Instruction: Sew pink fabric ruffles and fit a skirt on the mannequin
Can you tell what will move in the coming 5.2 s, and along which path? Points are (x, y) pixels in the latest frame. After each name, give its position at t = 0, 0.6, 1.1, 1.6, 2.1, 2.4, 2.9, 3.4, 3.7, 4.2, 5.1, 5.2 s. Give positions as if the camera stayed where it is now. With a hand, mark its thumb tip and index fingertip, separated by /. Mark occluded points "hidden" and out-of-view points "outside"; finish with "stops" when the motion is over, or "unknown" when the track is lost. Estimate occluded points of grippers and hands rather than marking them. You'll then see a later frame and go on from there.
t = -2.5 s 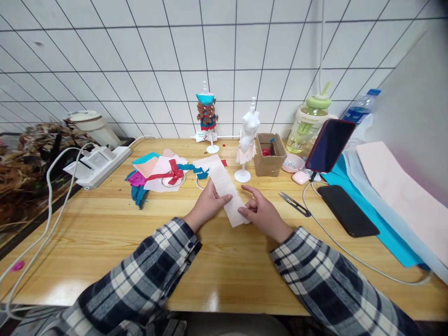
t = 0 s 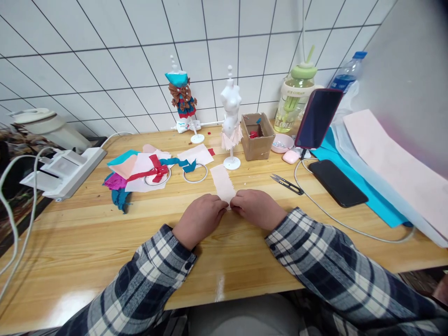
pale pink fabric strip with zigzag edge: (223, 185) (223, 186) (225, 187) (222, 188) (226, 187) (225, 188) (225, 190) (227, 191) (226, 191) (225, 192) (228, 195) (228, 196)

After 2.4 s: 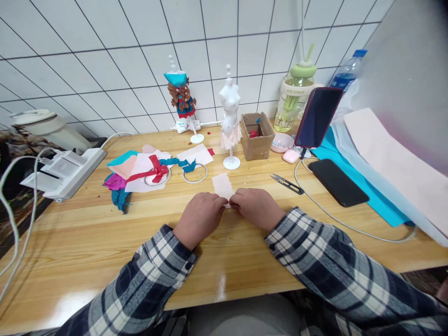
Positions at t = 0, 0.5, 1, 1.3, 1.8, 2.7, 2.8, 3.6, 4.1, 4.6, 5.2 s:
pale pink fabric strip with zigzag edge: (224, 188) (224, 189) (226, 190) (225, 191) (225, 192) (227, 194) (228, 195) (227, 199) (228, 202) stops

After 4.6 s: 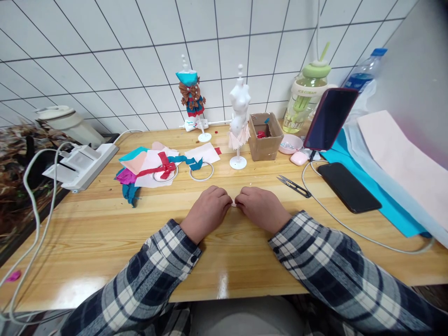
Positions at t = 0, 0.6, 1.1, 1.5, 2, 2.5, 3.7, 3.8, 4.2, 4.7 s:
pale pink fabric strip with zigzag edge: (233, 203) (233, 205) (233, 203) (233, 197) (231, 192) (230, 199) (228, 199) (228, 197) (230, 199) (231, 200)
left hand: (230, 204)/(230, 207) (231, 204)/(227, 206) (232, 205)/(230, 207) (234, 198)/(234, 190) (233, 193)/(234, 190) (228, 198)/(220, 167) (227, 198)/(229, 199) (227, 197)/(229, 199) (230, 199)/(231, 201) (231, 200)/(231, 202)
right hand: (239, 203)/(241, 207) (240, 202)/(242, 207) (234, 209)/(234, 207) (236, 195)/(236, 197) (232, 194)/(231, 197) (232, 202)/(228, 194) (246, 187)/(244, 180) (258, 177)/(256, 172) (261, 178)/(259, 175) (264, 175)/(264, 176)

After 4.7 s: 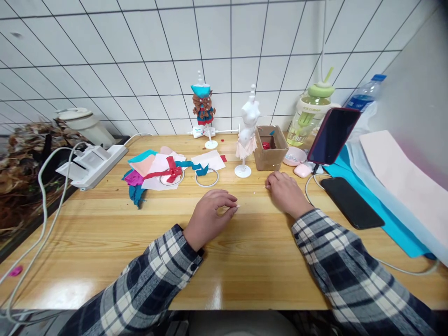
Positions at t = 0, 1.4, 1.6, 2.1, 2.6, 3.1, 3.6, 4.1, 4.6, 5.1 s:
pale pink fabric strip with zigzag edge: (237, 207) (240, 211) (239, 214) (237, 223) (234, 204) (238, 206) (238, 207) (230, 206) (239, 214) (239, 222)
left hand: (237, 207)/(237, 209) (239, 216)/(242, 220) (239, 216)/(240, 218) (243, 224)/(243, 224) (236, 203)/(234, 207) (237, 205)/(237, 207) (236, 206)/(237, 208) (235, 201)/(234, 203) (236, 213)/(236, 216) (236, 222)/(236, 224)
right hand: (268, 185)/(268, 186) (245, 204)/(244, 208) (245, 205)/(243, 208) (241, 215)/(237, 216) (237, 208)/(241, 211) (237, 205)/(243, 214) (236, 207)/(245, 215) (237, 206)/(236, 209) (241, 212)/(241, 213) (242, 216)/(240, 219)

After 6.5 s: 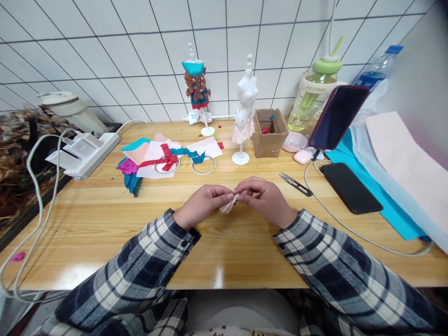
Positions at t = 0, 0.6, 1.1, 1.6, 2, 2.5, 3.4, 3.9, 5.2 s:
pale pink fabric strip with zigzag edge: (229, 203) (230, 202) (232, 195) (233, 194) (234, 194) (234, 195) (234, 202) (231, 202) (230, 193)
left hand: (236, 196)/(236, 204) (235, 198)/(234, 197) (231, 188)/(227, 187) (234, 194)/(229, 179) (234, 195)/(232, 178) (239, 205)/(235, 180) (234, 192)/(233, 191) (233, 192)/(230, 188) (227, 185)/(218, 172)
right hand: (235, 196)/(235, 195) (243, 186)/(233, 183) (235, 196)/(240, 195) (236, 192)/(234, 185) (238, 191)/(238, 184) (237, 190)/(237, 188) (232, 196)/(233, 195) (233, 200)/(235, 191) (239, 190)/(238, 175)

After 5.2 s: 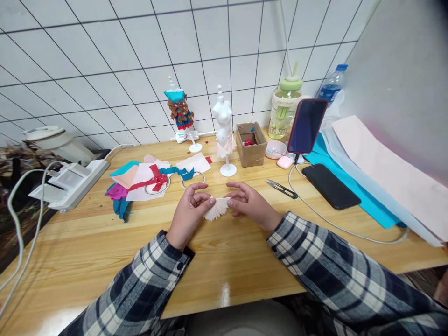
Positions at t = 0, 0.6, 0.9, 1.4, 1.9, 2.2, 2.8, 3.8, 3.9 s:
pale pink fabric strip with zigzag edge: (218, 207) (219, 207) (218, 205) (225, 210) (232, 210) stops
thin white tape roll: (194, 180) (194, 180) (194, 180) (194, 180) (193, 183) (170, 171) hidden (213, 196) (214, 195)
teal fabric scrap: (183, 173) (183, 173) (183, 173) (183, 173) (183, 173) (173, 175) (163, 182) stops
pale pink fabric rectangle: (195, 163) (195, 163) (195, 163) (195, 163) (195, 163) (197, 173) stops
left hand: (216, 199)/(207, 187) (217, 199)/(207, 186) (214, 197)/(206, 185) (224, 206)/(218, 192) (191, 192)/(191, 190) (165, 176)/(168, 176) unknown
right hand: (228, 203)/(227, 187) (228, 206)/(225, 191) (234, 207)/(226, 191) (229, 205)/(224, 196) (239, 197)/(234, 186) (237, 197)/(231, 188) (235, 199)/(229, 192) (228, 202)/(229, 196) (228, 202)/(232, 200)

